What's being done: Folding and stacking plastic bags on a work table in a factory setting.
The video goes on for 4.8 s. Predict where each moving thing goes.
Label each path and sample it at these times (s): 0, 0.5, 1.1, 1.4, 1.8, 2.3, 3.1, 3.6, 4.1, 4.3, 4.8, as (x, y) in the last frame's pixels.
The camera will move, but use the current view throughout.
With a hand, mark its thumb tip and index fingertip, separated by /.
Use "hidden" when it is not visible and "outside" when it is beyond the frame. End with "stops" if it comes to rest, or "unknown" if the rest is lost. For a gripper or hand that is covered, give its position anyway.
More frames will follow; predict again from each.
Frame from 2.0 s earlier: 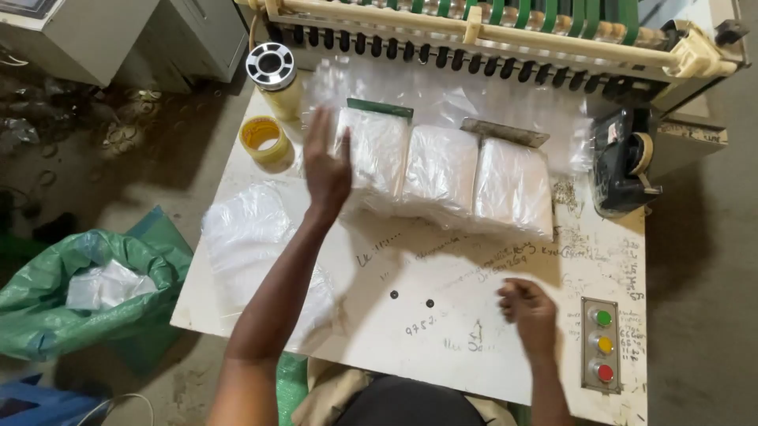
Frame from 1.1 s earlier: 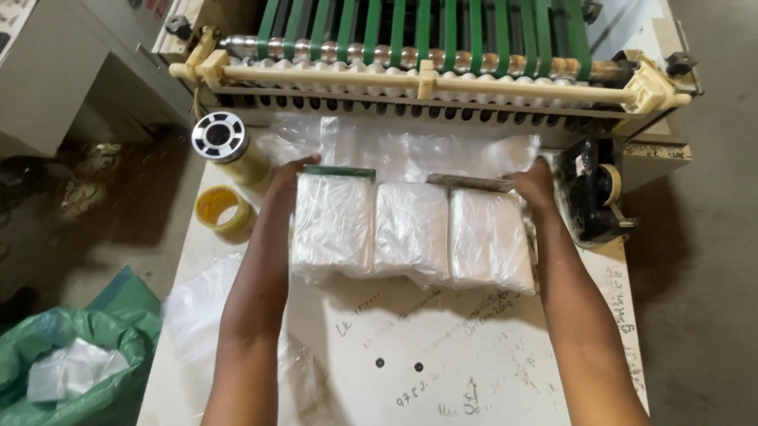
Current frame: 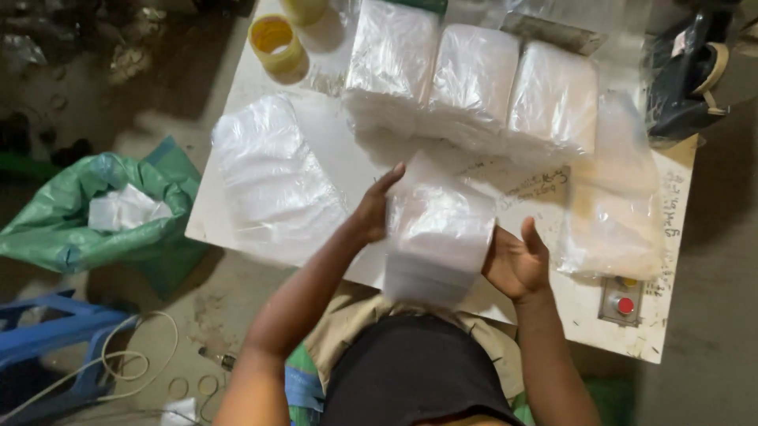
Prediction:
stack of clear plastic bags: (438, 234) (492, 168) (442, 214) (447, 213) (437, 233) (472, 253) (504, 260) (481, 237) (446, 211) (468, 205) (419, 193)
single clear plastic bag: hidden hidden hidden hidden hidden (286, 168) (474, 217) (459, 214) (449, 202) (472, 195) (433, 201)
left hand: (404, 162)/(424, 179) (445, 216)/(443, 203) (419, 223)/(418, 212) (423, 223)/(407, 216) (412, 236)/(398, 207) (342, 203)/(339, 196) (436, 211)/(437, 214) (442, 228)/(437, 228) (489, 242)/(483, 236) (475, 265)/(473, 265) (453, 249)/(462, 220)
right hand: (534, 215)/(464, 211) (495, 218)/(504, 184) (436, 273)/(447, 223) (449, 227)/(452, 207) (438, 244)/(439, 235) (466, 254)/(493, 247) (521, 270)/(511, 243) (476, 244)/(483, 222) (465, 227)/(466, 217) (490, 227)/(478, 221) (450, 180)/(420, 174)

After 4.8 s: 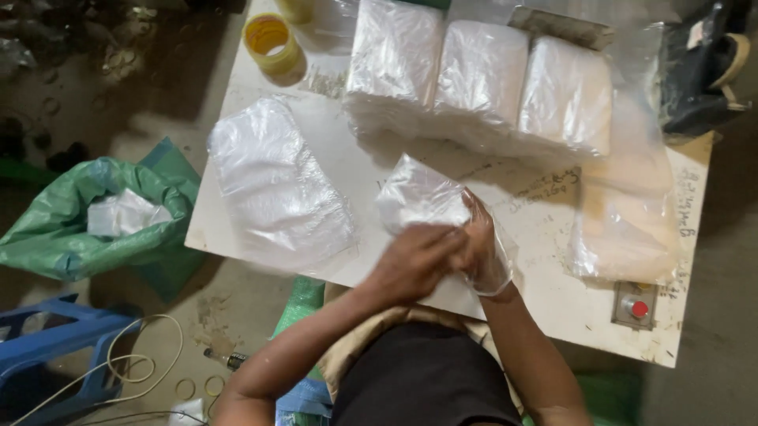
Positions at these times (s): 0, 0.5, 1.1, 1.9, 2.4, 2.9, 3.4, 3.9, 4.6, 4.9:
stack of clear plastic bags: (424, 201) (437, 219) (431, 218) (429, 213) (432, 219) (432, 219) hidden hidden hidden hidden
stack of clear plastic bags: (625, 195) (625, 195) (625, 195) (606, 221) (480, 356) (452, 358) (429, 215) (430, 215) (431, 210) (426, 252)
single clear plastic bag: (441, 215) (462, 216) (461, 215) (482, 216) (468, 220) (468, 220) (468, 220) (468, 220) hidden hidden
left hand: (463, 264)/(472, 234) (442, 215)/(436, 177) (411, 212)/(405, 179) (522, 269)/(487, 190) (454, 318)/(457, 347) (434, 293)/(461, 327) (406, 229)/(396, 197) (420, 211)/(423, 179) (423, 223)/(387, 181) (365, 240)/(361, 218)
right hand: (457, 189)/(426, 183) (545, 200)/(548, 181) (503, 224)/(497, 193) (606, 254)/(619, 236) (544, 369)/(501, 307) (515, 389)/(443, 324) (438, 242)/(450, 214) (404, 207)/(410, 178) (437, 226)/(439, 210) (434, 259)/(435, 236)

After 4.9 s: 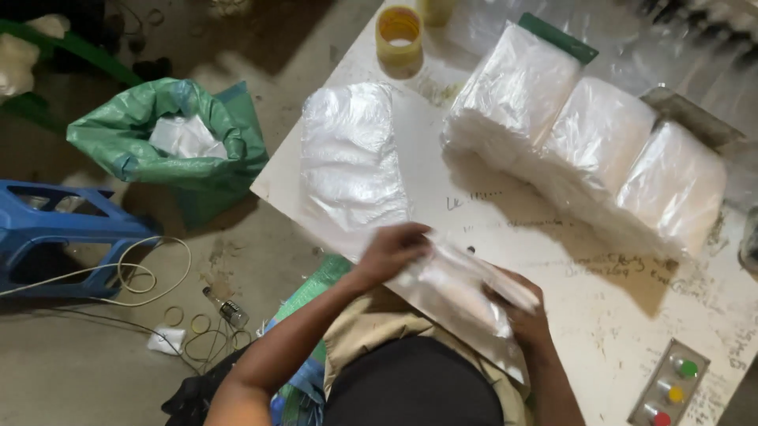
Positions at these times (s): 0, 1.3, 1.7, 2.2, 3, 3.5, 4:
stack of clear plastic bags: (474, 284) (587, 334) (564, 301) (574, 295) (509, 263) (543, 272) (503, 308)
single clear plastic bag: hidden (517, 265) (518, 279) (548, 280) (509, 277) (553, 283) (510, 279)
left hand: (421, 251)/(423, 230) (482, 236)/(479, 239) (482, 265)/(482, 265) (524, 281)/(529, 280) (552, 369)/(564, 349) (498, 275)/(523, 251) (478, 288)/(477, 284)
right hand: (482, 295)/(489, 273) (581, 342)/(593, 319) (535, 308)/(551, 292) (560, 300)/(577, 293) (546, 286)/(541, 259) (457, 261)/(478, 219) (502, 307)/(493, 288)

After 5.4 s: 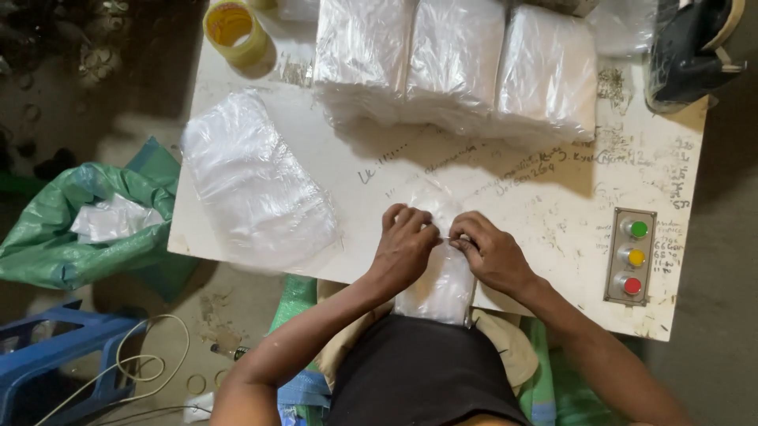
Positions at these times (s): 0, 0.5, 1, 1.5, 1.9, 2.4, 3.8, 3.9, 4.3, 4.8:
stack of clear plastic bags: (436, 275) (435, 276) (421, 209) (427, 201) (455, 220) (587, 91) (546, 55) stops
single clear plastic bag: (436, 254) (435, 276) (421, 208) (427, 201) (455, 220) (586, 92) hidden hidden hidden hidden
left hand: (441, 238)/(432, 236) (441, 248)/(426, 238) (411, 234)/(407, 220) (444, 223)/(442, 213) (466, 234)/(461, 232) (424, 235)/(423, 216) (240, 29)/(274, 47) (235, 14)/(275, 47) outside outside
right hand: (453, 240)/(453, 237) (448, 247)/(457, 252) outside/(756, 61) (658, 140)/(651, 145) (461, 222)/(458, 245) (579, 88)/(614, 72) (628, 103)/(644, 100) (646, 72)/(652, 89) outside/(651, 7) (600, 20)/(613, 13)

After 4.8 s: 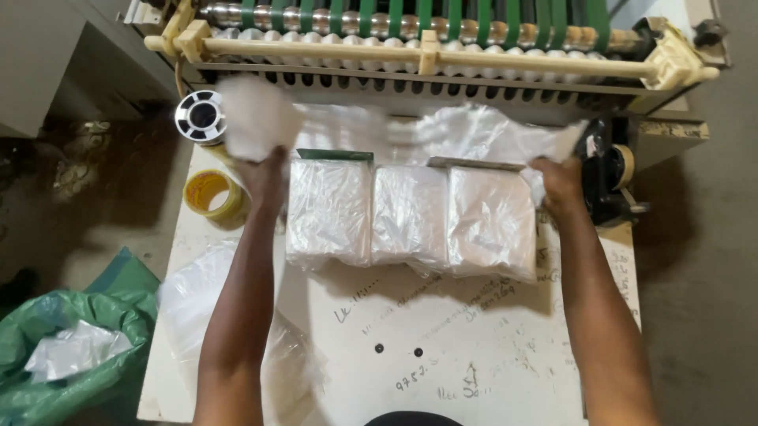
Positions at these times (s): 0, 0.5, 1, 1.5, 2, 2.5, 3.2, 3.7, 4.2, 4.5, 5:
stack of clear plastic bags: (278, 118) (248, 333) (407, 361) (411, 372) (405, 342) (393, 384) (565, 368) (481, 374) (451, 374) (462, 356) (414, 327)
stack of clear plastic bags: (497, 134) (557, 283) (553, 313) stops
single clear plastic bag: hidden hidden hidden hidden hidden hidden (425, 368) (429, 340) (429, 343) (441, 343) (429, 344)
left hand: (291, 142)/(267, 145) (264, 372)/(262, 343) (394, 334)/(389, 324) (381, 371)/(388, 352) (373, 341)/(343, 314) (336, 373)/(326, 357) (395, 350)/(413, 357) (393, 339)/(397, 339) (403, 356)/(402, 354) (413, 365)/(421, 360) outside
right hand: (530, 162)/(539, 155) (516, 376)/(516, 310) (436, 329)/(429, 319) outside/(434, 369) (413, 366)/(411, 340) (398, 400)/(400, 373) (557, 374)/(581, 363) (492, 399)/(490, 374) (463, 404)/(465, 365) (458, 362)/(462, 340) (432, 327)/(414, 325)

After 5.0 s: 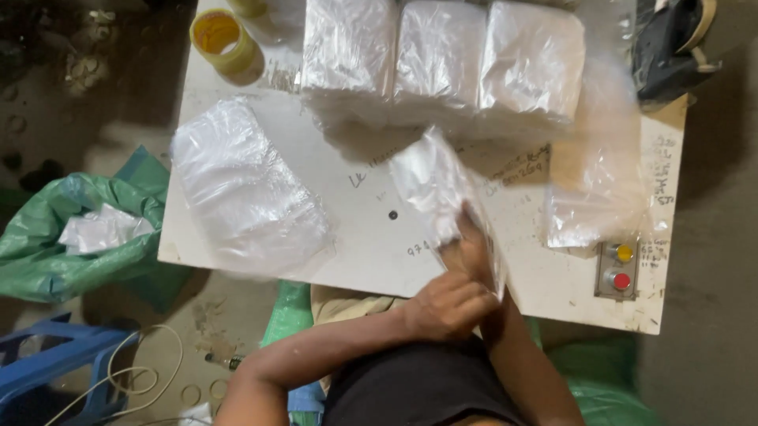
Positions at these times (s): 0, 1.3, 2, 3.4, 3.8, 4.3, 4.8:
stack of clear plastic bags: (436, 187) (401, 208) (411, 206) (390, 196) hidden hidden hidden
stack of clear plastic bags: (596, 160) (596, 160) (607, 170) (424, 249) (384, 208) (392, 204) (393, 224)
single clear plastic bag: (450, 207) (421, 210) (430, 208) (407, 197) hidden hidden hidden
left hand: (490, 304)/(493, 297) (380, 206)/(371, 175) (466, 236)/(428, 182) (398, 267)/(392, 239) (369, 216)/(352, 175) (380, 201)/(368, 170) (378, 214)/(338, 180)
right hand: (453, 198)/(434, 197) (458, 217)/(461, 176) (610, 174)/(619, 147) (443, 264)/(444, 233) (404, 207)/(423, 171) (407, 202)/(446, 167) (408, 220)/(408, 203)

